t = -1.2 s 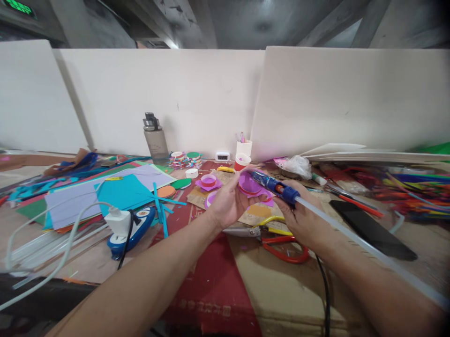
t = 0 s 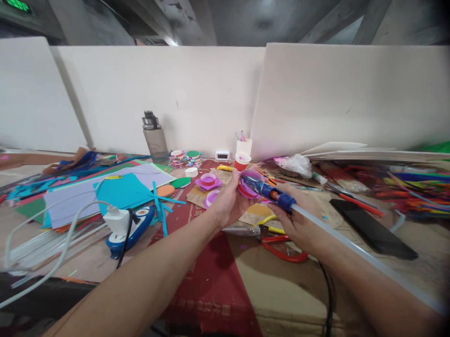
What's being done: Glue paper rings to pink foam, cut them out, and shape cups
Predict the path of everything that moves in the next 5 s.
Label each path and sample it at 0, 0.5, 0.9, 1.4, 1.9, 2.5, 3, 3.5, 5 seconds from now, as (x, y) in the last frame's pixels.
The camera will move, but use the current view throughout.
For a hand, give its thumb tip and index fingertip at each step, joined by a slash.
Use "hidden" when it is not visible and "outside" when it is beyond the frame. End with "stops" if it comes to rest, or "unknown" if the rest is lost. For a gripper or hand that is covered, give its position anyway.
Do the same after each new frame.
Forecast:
blue hot glue gun: (271, 192) (272, 192) (273, 188) (270, 192) (275, 187) (304, 171) (326, 159) (333, 154) (310, 167)
round pink foam cup with red ring: (250, 183) (248, 186) (243, 175) (245, 175) (246, 177) (239, 185) (273, 191) (292, 198) (292, 198)
pink foam square with red ring: (263, 199) (263, 199) (263, 199) (263, 199) (263, 199) (263, 199) (263, 199) (263, 199) (267, 185)
left hand: (239, 170)/(260, 168) (238, 169)/(261, 168) (238, 169)/(247, 160) (239, 169)/(248, 159) (242, 171)/(252, 169) (227, 169)/(240, 176) (270, 178)/(275, 184) (278, 171)/(276, 175) (262, 179)/(257, 183)
right hand: (272, 206)/(270, 189) (274, 205)/(269, 190) (274, 199)/(275, 189) (268, 204)/(266, 198) (272, 198)/(272, 200) (298, 174)/(297, 179) (323, 161)/(317, 165) (328, 157)/(324, 163) (292, 172)/(296, 173)

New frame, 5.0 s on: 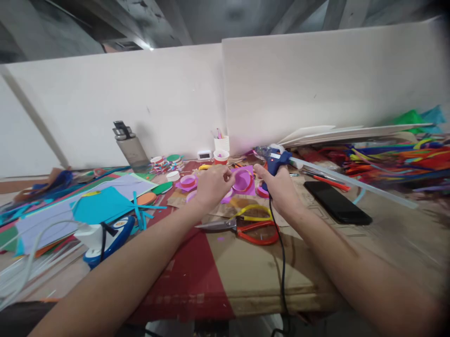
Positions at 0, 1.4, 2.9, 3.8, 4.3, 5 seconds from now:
blue hot glue gun: (273, 157) (254, 171) (220, 200) (231, 195) stops
pink foam square with red ring: (242, 180) (215, 179) (219, 183) (224, 180) (224, 180) (222, 184)
left hand: (234, 175)/(230, 179) (211, 181)/(211, 178) (208, 180)/(215, 181) (207, 178)/(216, 178) stops
right hand: (256, 165)/(264, 165) (246, 180)/(245, 182) (235, 210)/(224, 196) (241, 206)/(229, 190) stops

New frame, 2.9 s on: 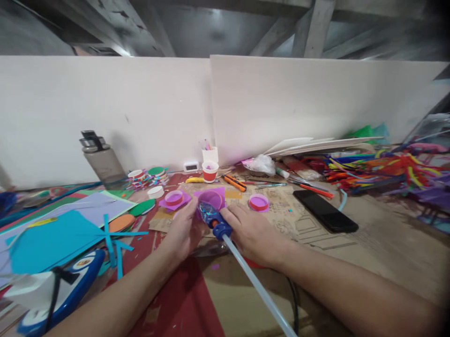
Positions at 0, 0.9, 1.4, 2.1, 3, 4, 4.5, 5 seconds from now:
blue hot glue gun: (214, 220) (226, 215) (229, 211) (229, 213) (230, 211) (228, 213) (230, 210) (227, 213)
right hand: (230, 231)/(218, 216) (238, 226)/(224, 209) (239, 222)/(228, 207) (238, 224)/(226, 209) (240, 222)/(229, 208) (238, 225)/(226, 211) (239, 220)/(231, 212) (238, 225)/(228, 210)

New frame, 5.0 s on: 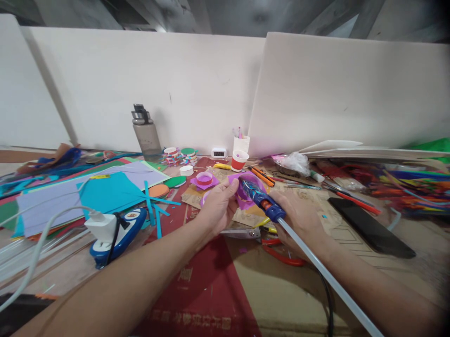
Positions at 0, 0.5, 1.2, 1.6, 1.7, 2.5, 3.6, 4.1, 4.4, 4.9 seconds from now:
blue hot glue gun: (263, 199) (267, 199) (270, 196) (273, 191) (276, 190) (275, 190) (274, 186) (272, 189) (269, 191) (274, 188)
left hand: (242, 179)/(247, 180) (241, 178)/(244, 179) (242, 180)/(242, 181) (239, 179)/(237, 178) (239, 179)/(237, 179) (245, 184)/(242, 173) (240, 184)/(242, 174) (240, 184)/(243, 175) (243, 186)/(244, 174) (246, 187)/(243, 177)
right hand: (273, 213)/(265, 197) (275, 212)/(266, 197) (276, 206)/(268, 197) (273, 204)/(270, 195) (272, 202)/(271, 197) (274, 203)/(270, 195) (271, 196)/(267, 192) (270, 201)/(266, 195) (270, 204)/(267, 201) (273, 201)/(269, 192)

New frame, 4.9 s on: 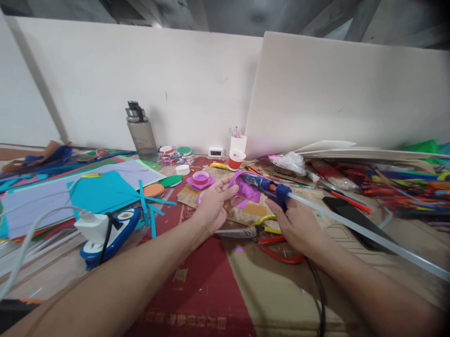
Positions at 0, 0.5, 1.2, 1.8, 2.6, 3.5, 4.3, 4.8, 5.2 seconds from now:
blue hot glue gun: (270, 187) (268, 190) (269, 189) (269, 190) (266, 194) (270, 192) (271, 193) (268, 196) (273, 191)

